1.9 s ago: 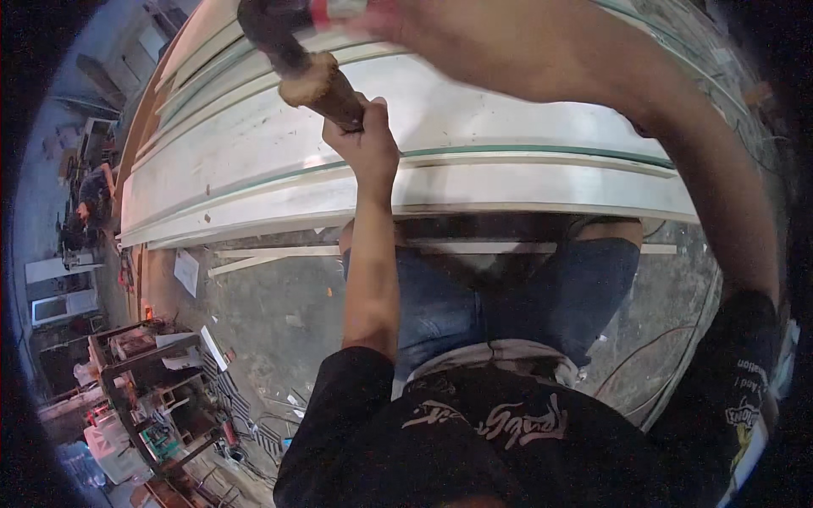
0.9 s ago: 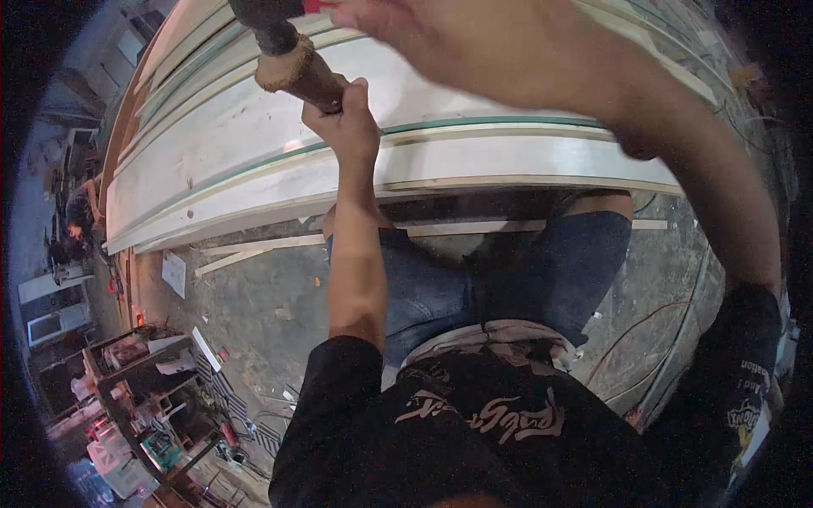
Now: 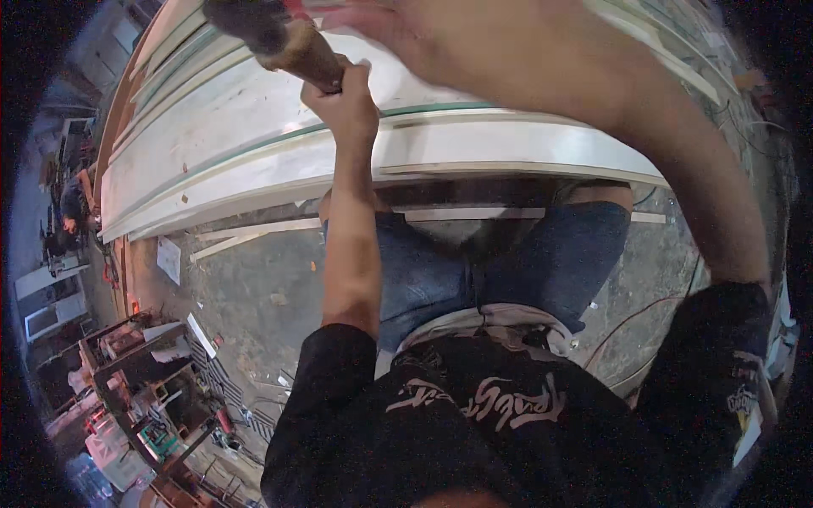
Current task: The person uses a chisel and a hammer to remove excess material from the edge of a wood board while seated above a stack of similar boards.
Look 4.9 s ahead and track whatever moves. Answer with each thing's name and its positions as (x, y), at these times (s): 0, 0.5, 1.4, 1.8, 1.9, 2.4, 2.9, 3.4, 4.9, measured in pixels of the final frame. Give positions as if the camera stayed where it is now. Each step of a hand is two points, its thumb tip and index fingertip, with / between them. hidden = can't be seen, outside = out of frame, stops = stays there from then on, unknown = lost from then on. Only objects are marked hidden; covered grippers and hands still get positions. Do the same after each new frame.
wooden-handled chisel: (325, 76) (341, 72) (323, 85) (273, 125) (273, 134) (298, 80) (449, 56) (502, 43) (526, 83)
claw hammer with red and black handle: (311, 10) (623, 93) (578, 106) (576, 115) (576, 116) (577, 114) (568, 113) (701, 118) (571, 102)
left hand: (358, 62)/(349, 74) (371, 58)/(358, 64) (348, 71)/(330, 75) (261, 100)/(268, 117) (248, 116)/(256, 133) (309, 45)/(301, 66) (486, 44)/(470, 46) (526, 41)/(516, 44) (539, 82)/(524, 59)
right hand: outside outside (574, 81)/(556, 100) (574, 92)/(560, 109) (574, 93)/(560, 110) (578, 93)/(555, 103) (569, 92)/(554, 104) (664, 8)/(659, 41) (573, 78)/(556, 88)

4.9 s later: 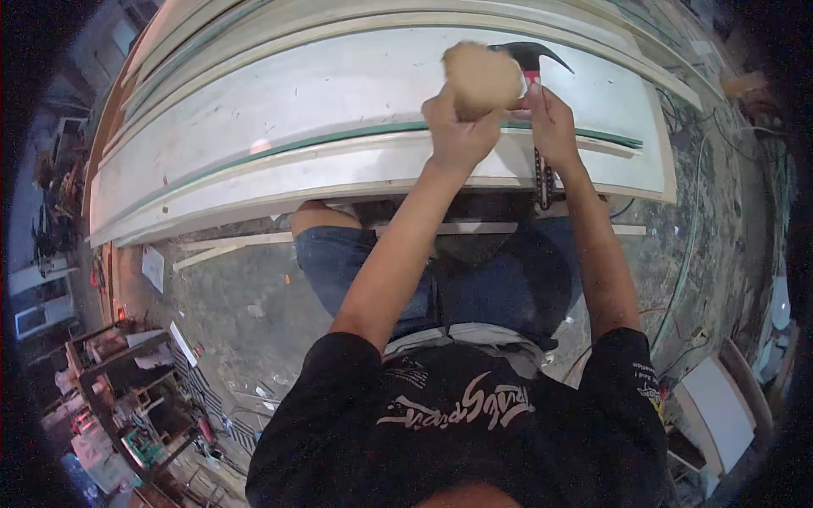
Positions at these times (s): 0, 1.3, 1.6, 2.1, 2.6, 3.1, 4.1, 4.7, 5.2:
wooden-handled chisel: (478, 97) (454, 74) (447, 72) (460, 75) (479, 79) (476, 74) (542, 106) (495, 78) (535, 114)
claw hammer with red and black handle: (536, 114) (606, 156) (589, 149) (538, 63) (528, 67) stops
left hand: (492, 95)/(476, 72) (490, 77)/(477, 83) (479, 85)/(465, 106) (484, 91)/(472, 105) (437, 135)/(402, 116) (435, 139)/(414, 117) stops
right hand: (537, 89)/(521, 100) (578, 64)/(584, 116) (547, 84)/(565, 117) (505, 57)/(517, 52) (416, 81)/(434, 50) (442, 29)/(458, 48) (557, 59)/(558, 73) (470, 42)/(481, 50) (470, 100)/(478, 95)

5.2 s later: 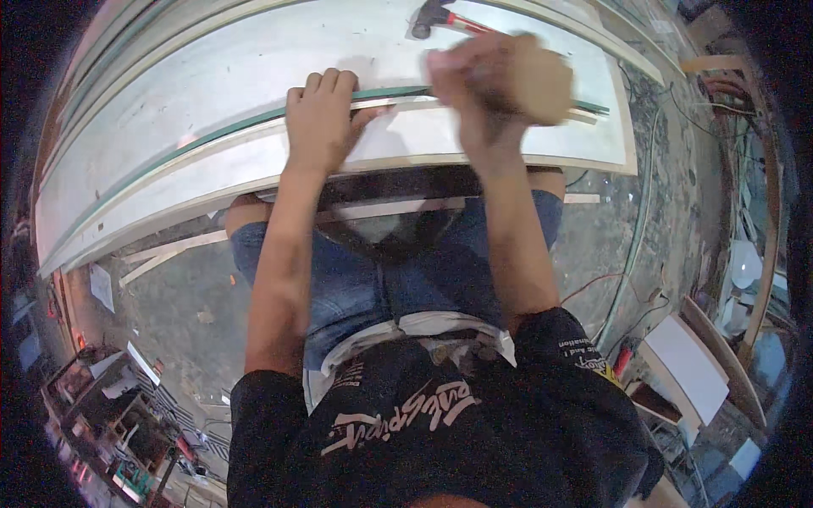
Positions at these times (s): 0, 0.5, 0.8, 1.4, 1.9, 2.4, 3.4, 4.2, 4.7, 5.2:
wooden-handled chisel: (502, 84) (278, 108) (544, 98) (605, 93) (571, 82) (540, 41) (564, 62) (578, 79) (587, 129) (317, 46)
long green-edged wood board: (295, 114) (292, 115) (311, 112) (312, 108) (323, 106) (324, 106) (326, 106) (307, 112) (236, 132) (259, 132)
left hand: (376, 109)/(349, 89) (382, 110)/(350, 91) (397, 110)/(368, 88) (400, 94)/(375, 90) (398, 92)/(377, 87) (399, 94)/(380, 86) (392, 93)/(376, 86) (401, 93)/(382, 82) (207, 150)/(193, 137) (307, 135)/(275, 104)
right hand: (424, 68)/(434, 62) (292, 107)/(298, 89) (611, 81)/(584, 88) (644, 56)/(635, 76) (562, 41)/(577, 57) outside/(543, 11) (541, 50)/(559, 49) (567, 45)/(589, 59) (604, 80)/(610, 105) (285, 6)/(307, 21)

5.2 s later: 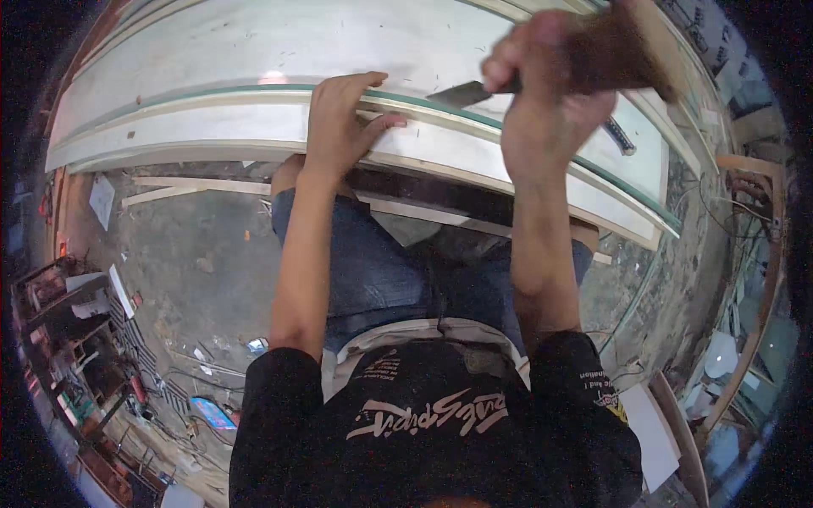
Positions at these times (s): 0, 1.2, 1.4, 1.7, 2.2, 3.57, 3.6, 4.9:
wooden-handled chisel: (533, 71) (503, 64) (473, 59) (499, 56) (459, 89) (637, 78) (636, 80) (479, 86)
long green-edged wood board: (362, 99) (381, 102) (375, 101) (393, 104) (402, 110) (357, 97) (359, 93) (359, 110)
left hand: (404, 121)/(386, 79) (404, 118)/(393, 87) (404, 115)/(394, 84) (407, 119)/(392, 90) (410, 125)/(395, 94) (386, 110)/(371, 70) (363, 105)/(345, 68) (344, 119)/(325, 92)
right hand: (538, 25)/(525, 41) (580, 7)/(530, 15) outside/(490, 4) outside outside/(488, 38) (696, 23)/(705, 74) (695, 25)/(699, 75) (510, 14)/(524, 60)

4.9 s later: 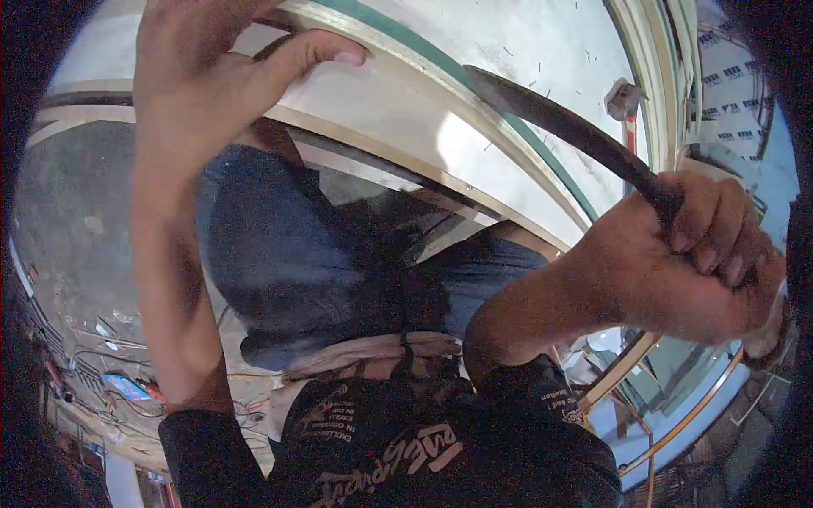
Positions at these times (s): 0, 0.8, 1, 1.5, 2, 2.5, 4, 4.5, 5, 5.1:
wooden-handled chisel: (658, 193) (593, 290) (596, 303) (600, 316) (704, 221) (671, 169) (676, 254) (663, 275) (616, 314) (612, 324)
long green-edged wood board: (413, 53) (390, 71) (390, 76) (386, 66) (416, 58) (400, 49) (404, 72) (403, 74) (403, 86) (399, 87)
left hand: (370, 56)/outside (309, 81)/(320, 22) (302, 79)/(319, 24) (315, 74)/(326, 17) (340, 48)/outside (365, 62)/(325, 5) (279, 58)/(286, 7) (288, 62)/(293, 13) (311, 81)/(307, 35) (308, 86)/(305, 37)
right hand: (774, 271)/(738, 293) (716, 424)/(674, 391) (710, 433)/(671, 394) (684, 472)/(676, 422) (775, 288)/(760, 250) unknown

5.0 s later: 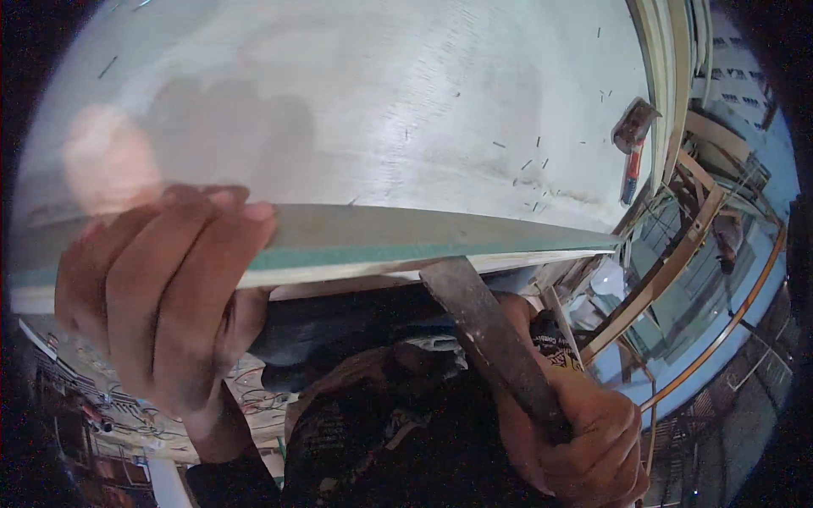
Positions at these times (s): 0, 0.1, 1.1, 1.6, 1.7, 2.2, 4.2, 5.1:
wooden-handled chisel: (551, 424) (545, 432) (553, 450) (547, 454) (549, 455) (591, 374) (569, 348) (422, 56)
long green-edged wood board: (362, 248) (357, 250) (354, 261) (354, 260) (353, 260) (355, 199) (406, 183) (420, 182)
left hand: (263, 263)/(234, 218) (264, 273)/(232, 222) (236, 278)/(231, 246) (243, 294)/(223, 234) (241, 291)/(222, 234) (257, 224)/(235, 182) (382, 200)/(376, 179) (400, 138)/(427, 123)
right hand: outside outside outside/(600, 494) outside/(603, 492) outside/(608, 489) (663, 473)/(642, 447) unknown

